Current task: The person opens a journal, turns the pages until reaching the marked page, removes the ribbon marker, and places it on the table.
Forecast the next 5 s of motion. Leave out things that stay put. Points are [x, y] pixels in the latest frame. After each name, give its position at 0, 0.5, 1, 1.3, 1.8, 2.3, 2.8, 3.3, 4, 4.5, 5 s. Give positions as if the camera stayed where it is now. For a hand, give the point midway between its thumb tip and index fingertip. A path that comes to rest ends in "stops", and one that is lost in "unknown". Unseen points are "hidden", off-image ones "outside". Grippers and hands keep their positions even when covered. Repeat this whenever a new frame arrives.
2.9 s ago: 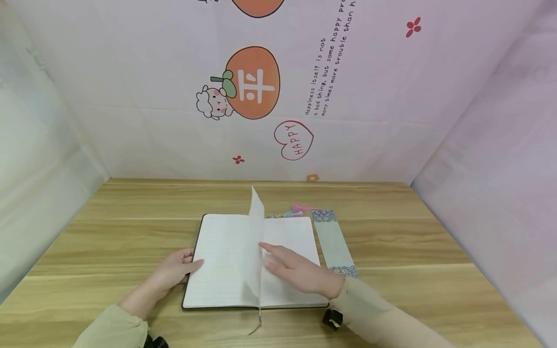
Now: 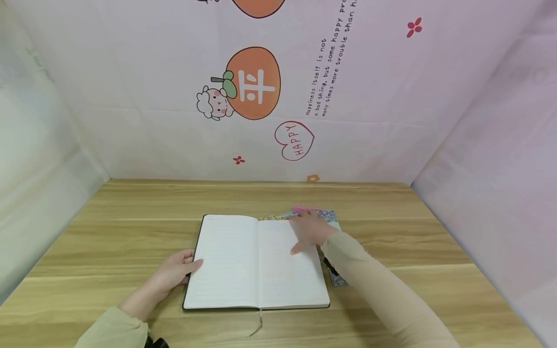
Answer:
yellow bookmark with patterned ends: [272, 218] [272, 218] [272, 218] [272, 218] [272, 218] [272, 218] [272, 218] [272, 218] [276, 258] [271, 258] [277, 250]
right hand: [293, 235] [294, 241] [302, 250] [303, 253] [287, 238] [256, 276] [251, 297] [261, 264] [285, 244] [274, 248] [284, 238]

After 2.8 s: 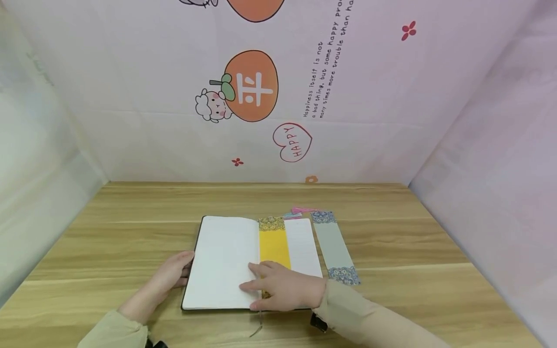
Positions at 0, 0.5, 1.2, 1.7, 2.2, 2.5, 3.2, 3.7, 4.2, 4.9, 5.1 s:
yellow bookmark with patterned ends: [274, 254] [274, 254] [275, 258] [270, 259] [275, 250] [297, 234] [352, 232] [361, 239] stops
right hand: [250, 298] [260, 265] [283, 244] [273, 249] [283, 238] [306, 222] [356, 222] [365, 229] [365, 234] [332, 233] [314, 242]

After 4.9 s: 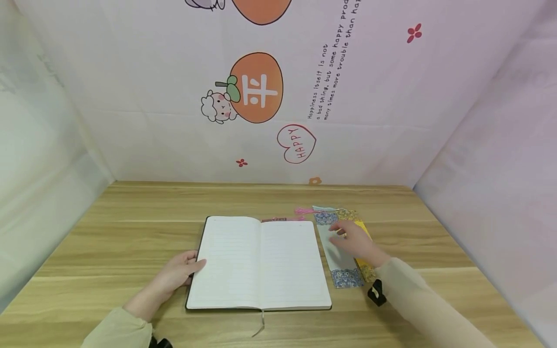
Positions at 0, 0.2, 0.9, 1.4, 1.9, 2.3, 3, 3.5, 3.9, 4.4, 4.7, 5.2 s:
right hand: [335, 234] [317, 244] [302, 250] [298, 240] [298, 239] [298, 239] [301, 246] [306, 240] [295, 231] [267, 259] [257, 276] [254, 292]

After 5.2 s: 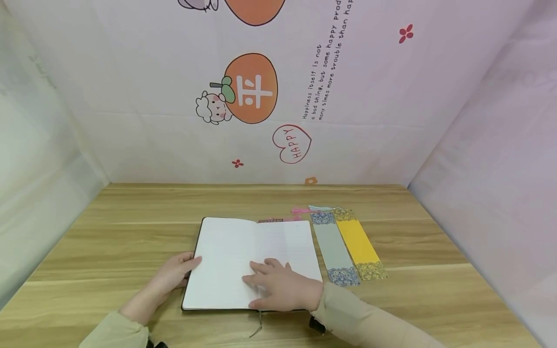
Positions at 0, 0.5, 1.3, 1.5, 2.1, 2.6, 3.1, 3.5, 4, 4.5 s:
right hand: [251, 293] [263, 281] [288, 248] [294, 242] [297, 237] [299, 242] [308, 244] [305, 238] [282, 240] [255, 276]

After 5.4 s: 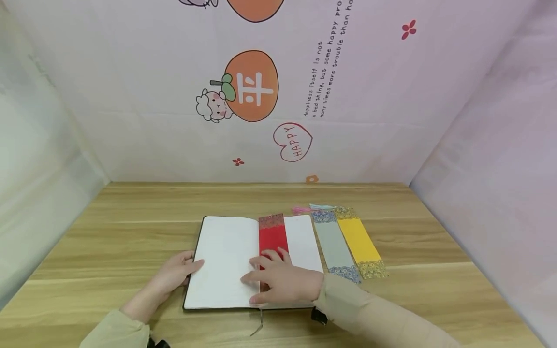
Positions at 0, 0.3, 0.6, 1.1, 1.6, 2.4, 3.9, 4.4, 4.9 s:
red bookmark with patterned ends: [274, 246] [274, 246] [274, 256] [275, 256] [259, 259] [259, 259] [315, 235] [371, 229] [389, 236]
right hand: [251, 290] [266, 255] [284, 240] [282, 236] [272, 238] [262, 238] [326, 212] [380, 211] [397, 221]

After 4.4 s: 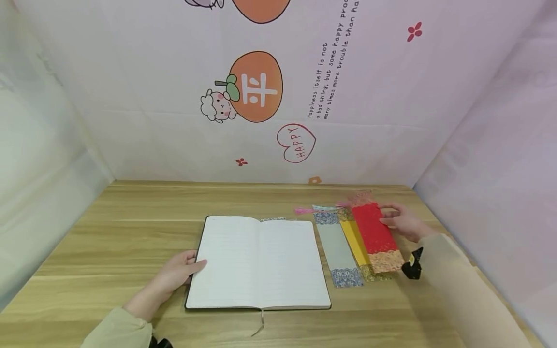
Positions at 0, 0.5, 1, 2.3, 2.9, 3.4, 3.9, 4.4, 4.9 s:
red bookmark with patterned ends: [374, 231] [392, 238] stops
right hand: [383, 213] [400, 224] [399, 227] [313, 248] [305, 241] [303, 238] [304, 239] [311, 239] [312, 226]

